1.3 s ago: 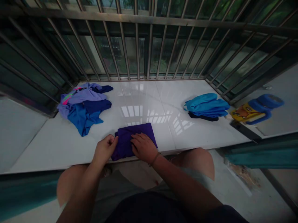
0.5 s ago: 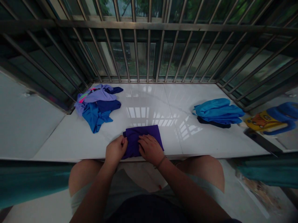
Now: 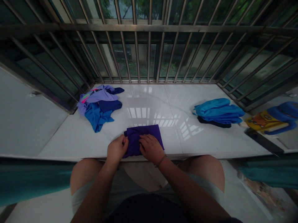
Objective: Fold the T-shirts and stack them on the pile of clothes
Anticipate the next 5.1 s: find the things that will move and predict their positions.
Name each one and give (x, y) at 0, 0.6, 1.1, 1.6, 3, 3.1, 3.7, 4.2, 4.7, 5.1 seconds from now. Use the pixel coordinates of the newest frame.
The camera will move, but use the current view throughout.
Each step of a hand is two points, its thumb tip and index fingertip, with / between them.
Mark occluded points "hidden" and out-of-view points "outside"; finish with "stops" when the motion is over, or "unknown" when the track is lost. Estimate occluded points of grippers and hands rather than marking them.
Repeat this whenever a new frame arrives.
dark purple T-shirt: (142, 139) (143, 139) (142, 139) (141, 142) (150, 143) stops
right hand: (140, 145)/(138, 141) (139, 145)/(138, 142) (133, 160)/(134, 142) (136, 155)/(133, 150) (156, 135)/(157, 129) stops

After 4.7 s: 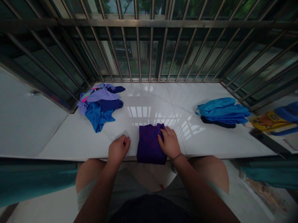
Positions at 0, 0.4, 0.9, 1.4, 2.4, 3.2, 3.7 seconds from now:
dark purple T-shirt: (152, 144) (152, 144) (152, 144) (152, 144) (152, 145) (152, 135) (149, 136)
left hand: (128, 138)/(125, 144) (128, 138)/(125, 144) (128, 138)/(125, 144) (131, 143)/(131, 143) (135, 159)/(146, 155) (143, 129)/(141, 131) (134, 130)/(134, 131)

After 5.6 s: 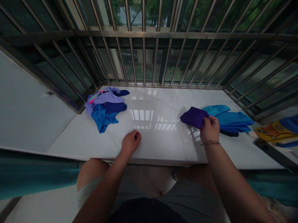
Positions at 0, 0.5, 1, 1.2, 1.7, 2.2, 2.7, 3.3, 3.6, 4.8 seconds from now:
dark purple T-shirt: hidden (213, 105) (214, 112) stops
left hand: (139, 135)/(139, 137) (139, 135)/(139, 137) (139, 135)/(139, 137) (138, 135)/(139, 137) (131, 134)/(130, 130) (115, 131)/(113, 128) (115, 131)/(110, 128) (114, 131)/(109, 126) (115, 131)/(112, 127) (117, 131)/(114, 128)

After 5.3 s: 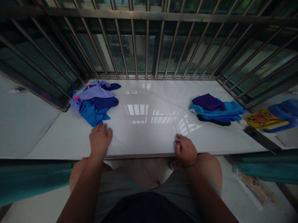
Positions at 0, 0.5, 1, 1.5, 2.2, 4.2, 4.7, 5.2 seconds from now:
blue T-shirt with white print: (92, 113) (92, 113) (92, 113) (92, 113) (93, 114) (165, 197) (170, 197) (146, 200)
left hand: (109, 128)/(106, 125) (109, 128)/(106, 125) (109, 128)/(106, 125) (109, 128)/(106, 125) (101, 128)/(97, 128) unknown
right hand: (179, 143)/(175, 141) (179, 143)/(175, 142) (179, 143)/(175, 142) (179, 143)/(175, 142) (179, 143)/(175, 142) (170, 197)/(159, 190) unknown

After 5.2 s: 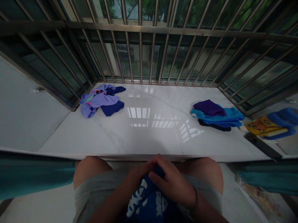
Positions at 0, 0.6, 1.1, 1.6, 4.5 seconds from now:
blue T-shirt with white print: (149, 197) (142, 174) (141, 178) (145, 179) (131, 165)
left hand: (153, 176)/(155, 172) (141, 174)/(144, 165) (142, 174)/(145, 166) (144, 178)/(149, 167) (146, 190)/(158, 180)
right hand: (149, 177)/(148, 168) (145, 177)/(146, 163) (140, 185)/(140, 166) (145, 182)/(139, 173) (141, 171)/(147, 151)

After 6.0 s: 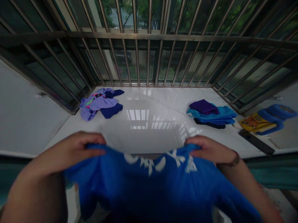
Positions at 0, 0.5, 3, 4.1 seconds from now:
blue T-shirt with white print: (151, 183) (142, 104) (140, 136) (159, 136)
left hand: (114, 135)/(111, 137) (134, 120)/(132, 112) (119, 172)/(120, 168) (159, 131)/(158, 124)
right hand: (177, 128)/(178, 126) (155, 130)/(153, 121) (184, 156)/(178, 156) (190, 137)/(193, 133)

